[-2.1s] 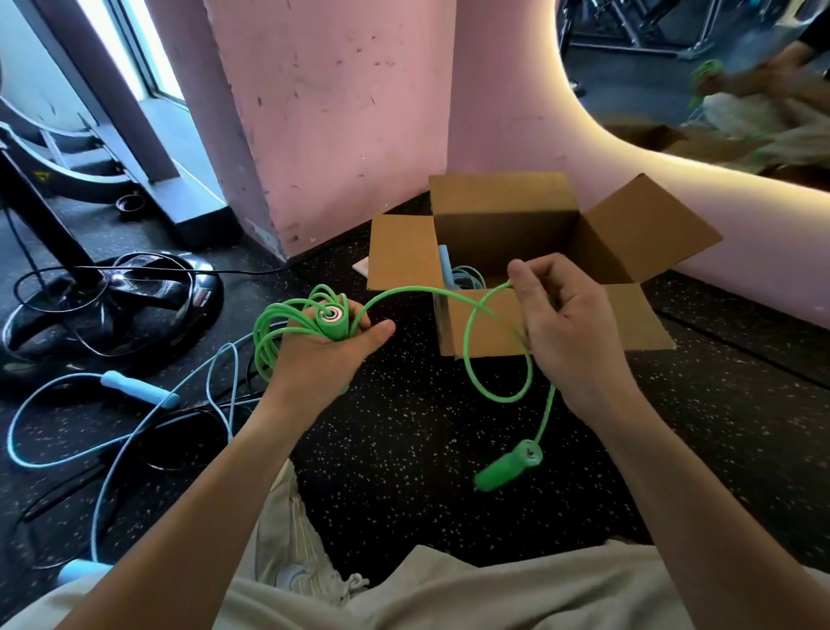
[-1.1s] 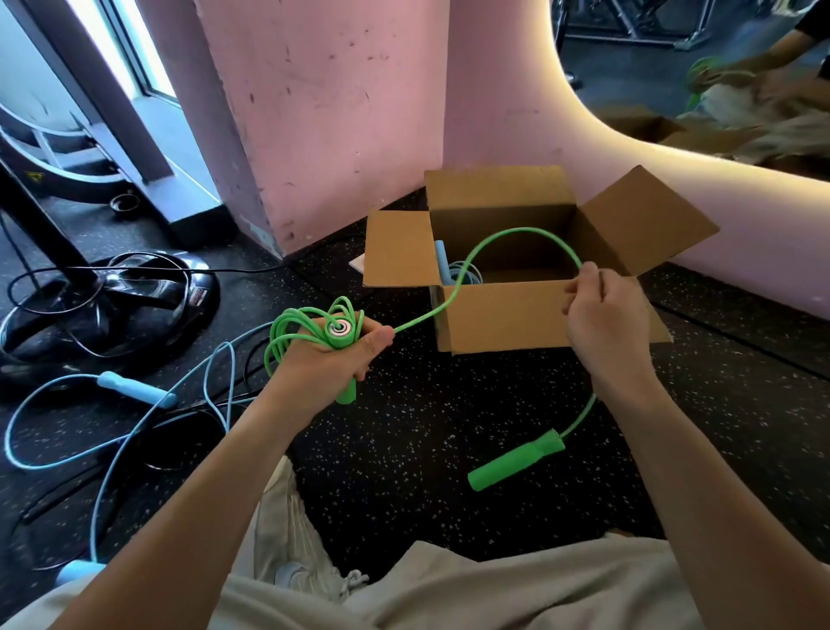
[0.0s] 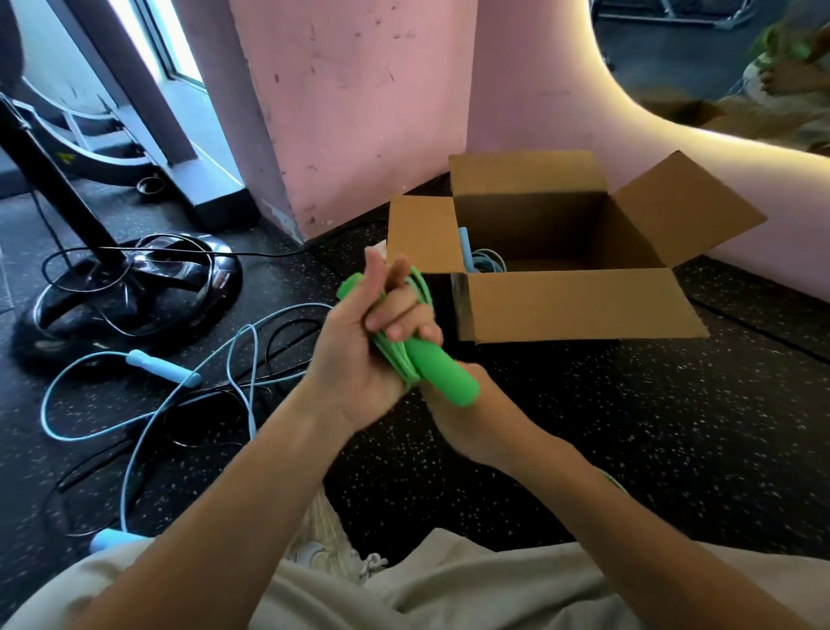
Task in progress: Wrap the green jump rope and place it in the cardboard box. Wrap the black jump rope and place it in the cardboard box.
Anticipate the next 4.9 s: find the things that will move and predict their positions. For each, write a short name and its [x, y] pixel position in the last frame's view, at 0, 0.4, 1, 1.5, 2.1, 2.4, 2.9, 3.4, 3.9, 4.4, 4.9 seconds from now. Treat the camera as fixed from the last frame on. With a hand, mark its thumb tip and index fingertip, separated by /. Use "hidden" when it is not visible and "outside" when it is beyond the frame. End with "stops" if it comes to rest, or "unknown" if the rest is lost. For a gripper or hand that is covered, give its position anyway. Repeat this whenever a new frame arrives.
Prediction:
green jump rope: [409, 351] [379, 343] [383, 338] [399, 394] [411, 365] [426, 355] [477, 274] [530, 250] [528, 271] [538, 260] [538, 260]
left hand: [381, 256]/[415, 268] [445, 334]/[430, 402] [321, 245]/[350, 285] [441, 318]/[430, 421] [403, 334]/[370, 349] [432, 313]/[434, 338] [478, 241]/[466, 249] [528, 233]/[511, 238] [529, 245]/[512, 241] [478, 193]/[457, 195] [146, 378]/[130, 385]
right hand: [409, 377]/[397, 394] [449, 303]/[469, 356] [405, 387]/[428, 442] [443, 373]/[442, 351] [405, 399]/[397, 329] [440, 351]/[436, 327] [495, 270]/[489, 262] [535, 239]/[542, 234] [531, 250]/[537, 256] [492, 197]/[495, 204] [218, 385]/[226, 383]

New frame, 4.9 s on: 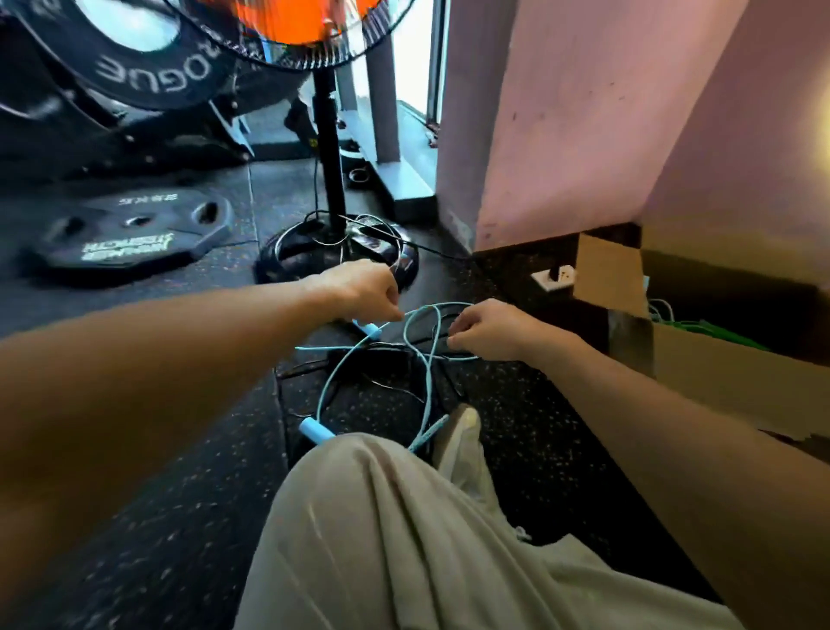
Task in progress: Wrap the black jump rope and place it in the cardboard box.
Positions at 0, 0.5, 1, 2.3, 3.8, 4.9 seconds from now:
black jump rope: [383, 364] [382, 366] [408, 274] outside outside [641, 361]
light blue jump rope: [389, 348] [389, 348] [407, 357] [507, 447] stops
left hand: [401, 317]/[387, 319] [363, 389]/[375, 359] [403, 235]/[395, 261] outside [819, 297]/[799, 305] [603, 291]/[598, 318]
right hand: [448, 341]/[447, 342] [396, 408]/[402, 391] [414, 260]/[416, 280] outside outside [774, 446]/[773, 461]

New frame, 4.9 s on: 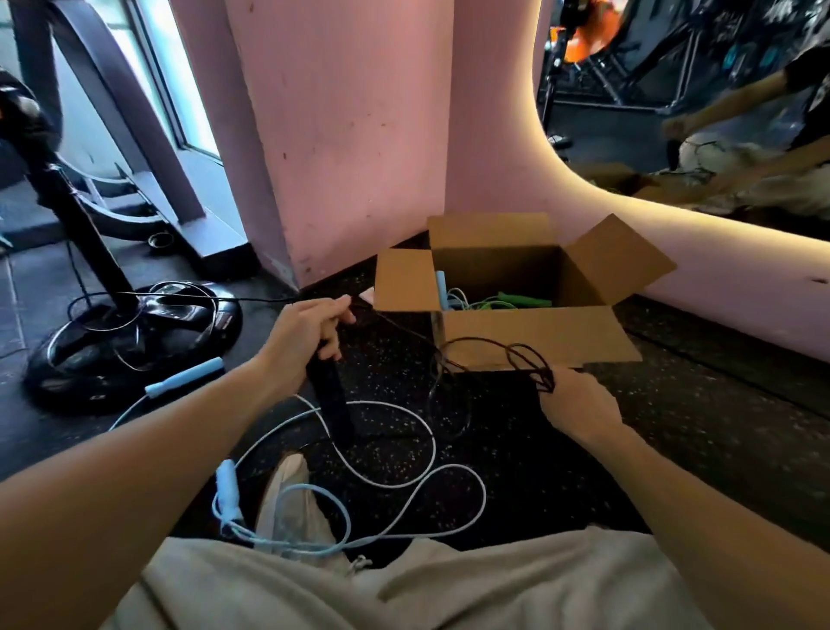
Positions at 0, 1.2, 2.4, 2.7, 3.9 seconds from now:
black jump rope: [415, 353] [426, 339] [398, 290] [389, 314] [386, 371]
left hand: [356, 305]/[357, 330] [407, 352]/[420, 356] [374, 305]/[390, 302] [393, 306]/[415, 301] [426, 346]/[414, 352]
right hand: [535, 385]/[540, 397] [481, 329]/[463, 342] [548, 332]/[539, 322] [425, 360]/[425, 319] [475, 305]/[476, 318]

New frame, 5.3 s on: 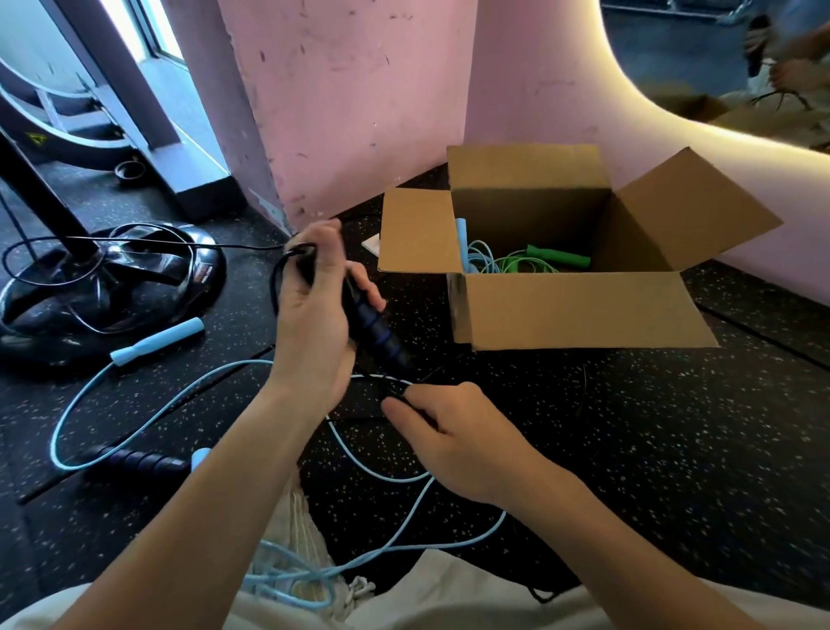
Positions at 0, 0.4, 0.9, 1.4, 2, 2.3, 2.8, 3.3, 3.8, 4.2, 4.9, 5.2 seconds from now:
black jump rope: [363, 325] [424, 406] [379, 371] [386, 349] [360, 344] [391, 368] [410, 364] [402, 373] [425, 338] [416, 338] [410, 364] [327, 332]
left hand: [334, 232]/[358, 236] [466, 344]/[448, 399] [399, 292]/[460, 279] [399, 282]/[400, 248] [313, 243]/[325, 254] [424, 294]/[433, 289] [460, 320]/[455, 324] [458, 326]/[462, 321] [450, 311]/[450, 310] [439, 305]/[444, 302] [439, 301]/[438, 305] [302, 244]/[299, 250]
right hand: [385, 397]/[418, 441] [457, 381]/[470, 390] [451, 336]/[458, 353] [463, 334]/[459, 328] [477, 328]/[457, 324] [483, 321]/[483, 302] [477, 329]/[481, 309] [472, 323]/[496, 314] [551, 265]/[568, 244] [546, 304]/[585, 236] [495, 310]/[526, 292] [621, 307]/[604, 264]

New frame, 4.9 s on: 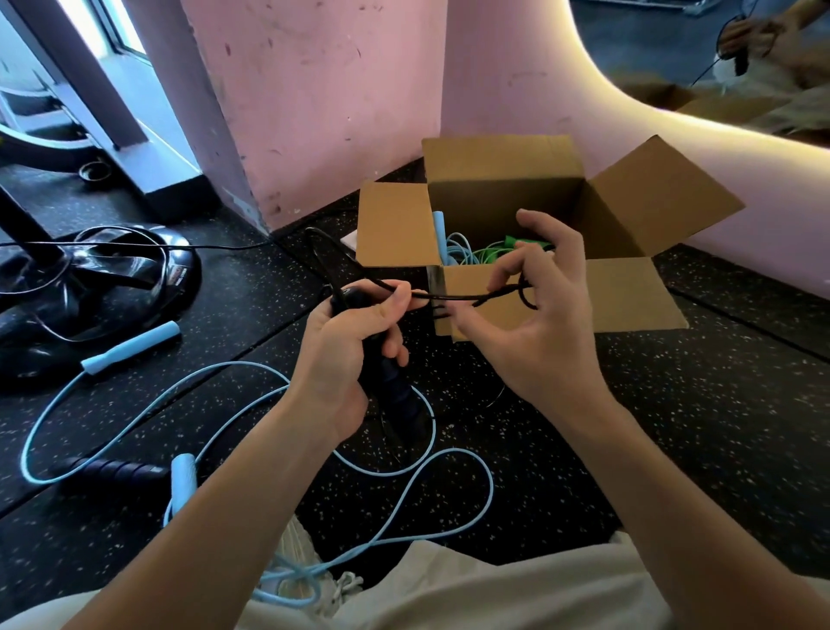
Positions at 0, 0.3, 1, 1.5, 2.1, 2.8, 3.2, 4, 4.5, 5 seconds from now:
black jump rope: [385, 357] [300, 330] [372, 371] [381, 387] [165, 376] [90, 329] outside [51, 105] [241, 396] [334, 384]
left hand: [411, 293]/[411, 297] [271, 241]/[268, 248] [397, 329]/[399, 313] [425, 365]/[423, 349] [163, 269]/[148, 277] [76, 184]/[21, 194] outside unknown
right hand: [468, 301]/[497, 281] [591, 292]/[572, 250] [544, 318]/[559, 279] [606, 265]/[641, 251] [772, 306]/[795, 282] [705, 318]/[707, 290] outside unknown

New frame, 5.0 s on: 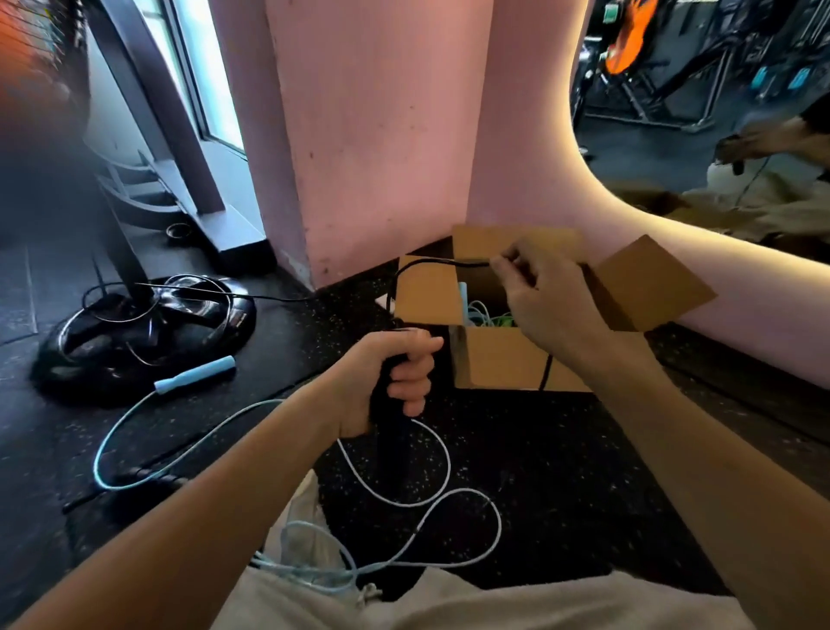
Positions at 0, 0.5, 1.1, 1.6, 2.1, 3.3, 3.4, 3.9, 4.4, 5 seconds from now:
black jump rope: [389, 396] [384, 303] [441, 433] [367, 351] [406, 423] [365, 341] [364, 343] [341, 342] [379, 359] [342, 197]
left hand: [445, 358]/[407, 362] [338, 180]/[370, 207] [497, 386]/[462, 460] [331, 266]/[362, 295] [472, 370]/[435, 431] [344, 272]/[329, 250] [336, 269]/[328, 254] [337, 264]/[340, 245] [426, 358]/[403, 376] [410, 154]/[387, 181]
right hand: [495, 255]/[497, 272] [423, 361]/[420, 381] [465, 296]/[506, 361] [408, 398]/[426, 447] [469, 343]/[490, 381] [426, 401]/[406, 397] [426, 404]/[402, 395] [455, 416]/[399, 394] [505, 359]/[473, 331] [580, 239]/[539, 294]

